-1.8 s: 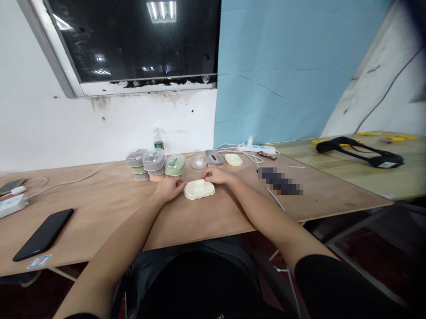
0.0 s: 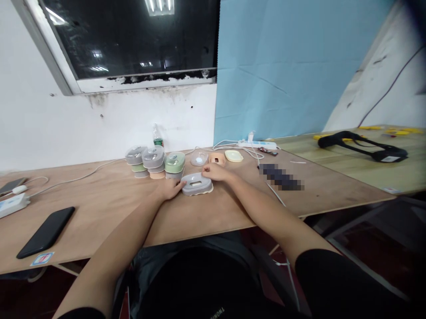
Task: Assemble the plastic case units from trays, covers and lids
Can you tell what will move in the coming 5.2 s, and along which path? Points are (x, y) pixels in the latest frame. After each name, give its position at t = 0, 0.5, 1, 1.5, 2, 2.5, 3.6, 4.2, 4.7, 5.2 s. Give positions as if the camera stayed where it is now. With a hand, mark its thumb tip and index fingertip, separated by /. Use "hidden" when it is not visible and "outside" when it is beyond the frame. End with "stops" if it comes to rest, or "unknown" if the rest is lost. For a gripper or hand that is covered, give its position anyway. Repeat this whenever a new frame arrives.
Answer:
clear plastic lid: (200, 158) (199, 158) (200, 161) (201, 162) (196, 161) (201, 154) (194, 176) stops
left hand: (186, 180)/(182, 188) (186, 181)/(184, 184) (193, 191)/(190, 176) (208, 208)/(212, 184) (204, 194)/(212, 185) (198, 188)/(200, 177) (188, 180)/(182, 176) (187, 183)/(179, 181) (188, 183)/(181, 186) (192, 196)/(190, 173)
right hand: (204, 173)/(205, 175) (201, 168)/(200, 163) (203, 172)/(205, 168) (204, 170)/(203, 171) (200, 166)/(200, 165) (203, 160)/(209, 158) (202, 169)/(212, 179) (199, 172)/(210, 178) (201, 168)/(209, 174) (201, 167)/(207, 176)

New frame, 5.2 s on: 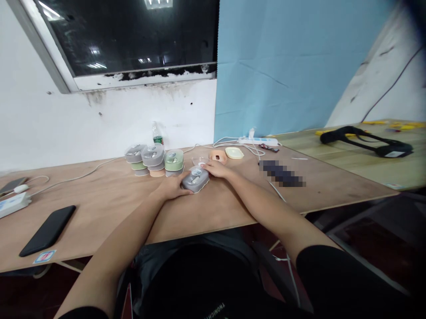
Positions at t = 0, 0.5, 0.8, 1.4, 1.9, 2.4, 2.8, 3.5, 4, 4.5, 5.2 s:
gray slotted cover: (196, 180) (192, 165) (174, 158) (173, 154) stops
clear plastic lid: (196, 176) (192, 163) (174, 155) (173, 151) stops
cream plastic tray: (234, 152) (234, 152) (234, 152) (234, 152) (234, 152) (235, 154) (230, 156) (236, 157) (231, 156) (220, 136) (196, 187)
left hand: (192, 194)/(190, 171) (189, 182)/(186, 163) (180, 169)/(167, 153) (176, 161)/(166, 149) (198, 188)/(199, 178) (192, 185)/(192, 178) (193, 186)/(193, 179) (193, 187)/(193, 179) (193, 187)/(193, 179) (192, 184)/(190, 172) (185, 184)/(189, 182)
right hand: (201, 165)/(207, 174) (205, 154)/(203, 161) (200, 163)/(200, 164) (218, 153)/(218, 152) (227, 156)/(230, 154) (228, 162)/(229, 157) (229, 164)/(229, 160) (222, 156)/(220, 154) (228, 164)/(228, 163) (227, 138)/(228, 140) (207, 163)/(205, 160)

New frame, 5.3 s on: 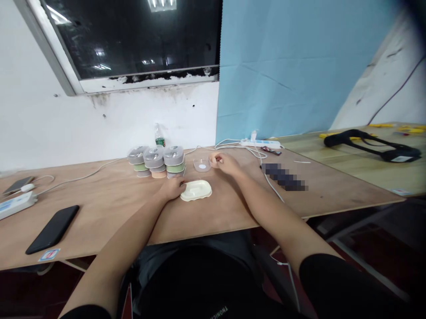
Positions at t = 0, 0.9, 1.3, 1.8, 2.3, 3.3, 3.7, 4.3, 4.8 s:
peach slotted cover: (216, 159) (222, 157) (207, 146) (194, 173) (196, 186) (193, 184) (193, 185) (195, 185) (200, 183)
clear plastic lid: (202, 165) (202, 165) (202, 165) (202, 165) (202, 165) (202, 153) (192, 169) (194, 179) (200, 178)
left hand: (184, 185)/(189, 184) (188, 183)/(188, 180) (186, 176)/(178, 160) (185, 175)/(182, 167) (186, 185)/(183, 187) (183, 175)/(182, 175) (177, 169)/(177, 181) (180, 178)/(176, 192) (187, 179)/(182, 191)
right hand: (217, 163)/(214, 160) (221, 160)/(223, 159) (219, 148)/(220, 150) (201, 165)/(208, 174) (199, 177)/(210, 175) (211, 152)/(216, 157) (200, 160)/(206, 172) (200, 173)/(211, 180) (204, 172)/(211, 175)

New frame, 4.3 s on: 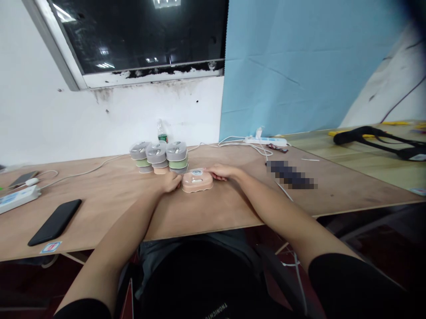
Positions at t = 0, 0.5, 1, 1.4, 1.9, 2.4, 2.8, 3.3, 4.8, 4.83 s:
cream plastic tray: (198, 189) (204, 186) (213, 172) hidden hidden hidden hidden hidden hidden hidden
peach slotted cover: (198, 181) (203, 179) (213, 165) (199, 171) (197, 168) stops
clear plastic lid: (197, 175) (203, 174) (213, 161) (198, 166) (197, 163) (196, 163) (195, 162) (215, 156) (208, 152) (208, 152)
left hand: (183, 174)/(178, 188) (190, 175)/(184, 187) (192, 183)/(189, 184) (192, 182)/(190, 177) (192, 182)/(188, 180) stops
right hand: (203, 169)/(214, 176) (208, 168)/(215, 171) (222, 158)/(226, 163) (203, 165)/(212, 172) (201, 173)/(210, 174) (200, 172)/(209, 170) (198, 172)/(200, 159) (219, 151)/(221, 163) (210, 166)/(206, 162) (209, 165)/(205, 162)

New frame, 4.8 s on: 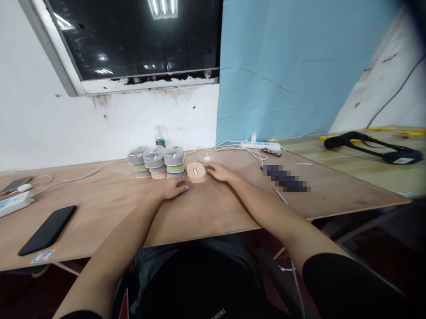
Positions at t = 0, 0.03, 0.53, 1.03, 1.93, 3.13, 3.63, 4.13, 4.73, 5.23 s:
cream plastic tray: hidden hidden hidden (198, 174) (199, 181) (199, 181) (199, 181) (222, 172) (227, 160) (229, 155)
peach slotted cover: (196, 172) (196, 172) (193, 172) (198, 165) (218, 159) (216, 158) stops
left hand: (188, 187)/(186, 186) (188, 187)/(186, 185) (189, 189)/(187, 175) (192, 192)/(191, 175) (192, 191)/(190, 181) stops
right hand: (207, 170)/(203, 167) (206, 169)/(202, 166) (196, 176)/(195, 175) (201, 160)/(202, 166) (228, 154)/(238, 152) (216, 164)/(219, 161) (209, 166)/(212, 165) (225, 171)/(228, 170) (225, 164)/(228, 163) (228, 157)/(230, 153)

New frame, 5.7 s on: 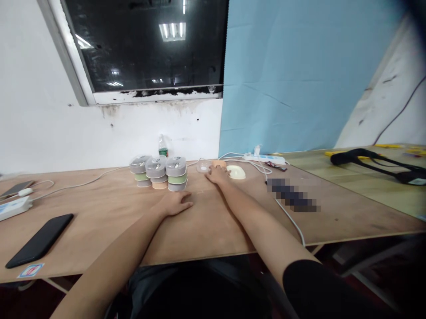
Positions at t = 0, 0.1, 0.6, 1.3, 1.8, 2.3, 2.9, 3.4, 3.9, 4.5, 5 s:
gray slotted cover: (176, 166) (176, 166) (176, 166) (176, 166) (176, 166) (175, 166) (184, 182) (181, 182) (182, 184) (185, 188) (185, 190)
clear plastic lid: (176, 163) (176, 163) (176, 163) (176, 163) (176, 163) (176, 164) (184, 179) (185, 167) (192, 169) (197, 171) (198, 169)
cream plastic tray: (236, 172) (236, 172) (236, 172) (227, 169) (227, 168) (230, 173) stops
left hand: (192, 204)/(191, 195) (193, 204)/(191, 195) (193, 203)/(191, 195) (192, 204)/(191, 195) (190, 196)/(190, 188) (191, 199)/(190, 198) (171, 173)/(186, 177) (183, 181)/(183, 176) (184, 184)/(183, 179) (186, 188)/(187, 185) (185, 192)/(187, 184)
right hand: (206, 173)/(210, 168) (205, 175)/(208, 171) (209, 176)/(208, 168) (226, 174)/(227, 166) (224, 166)/(225, 160) (173, 178)/(178, 161) (190, 198)/(191, 179) (198, 181)/(197, 172) unknown

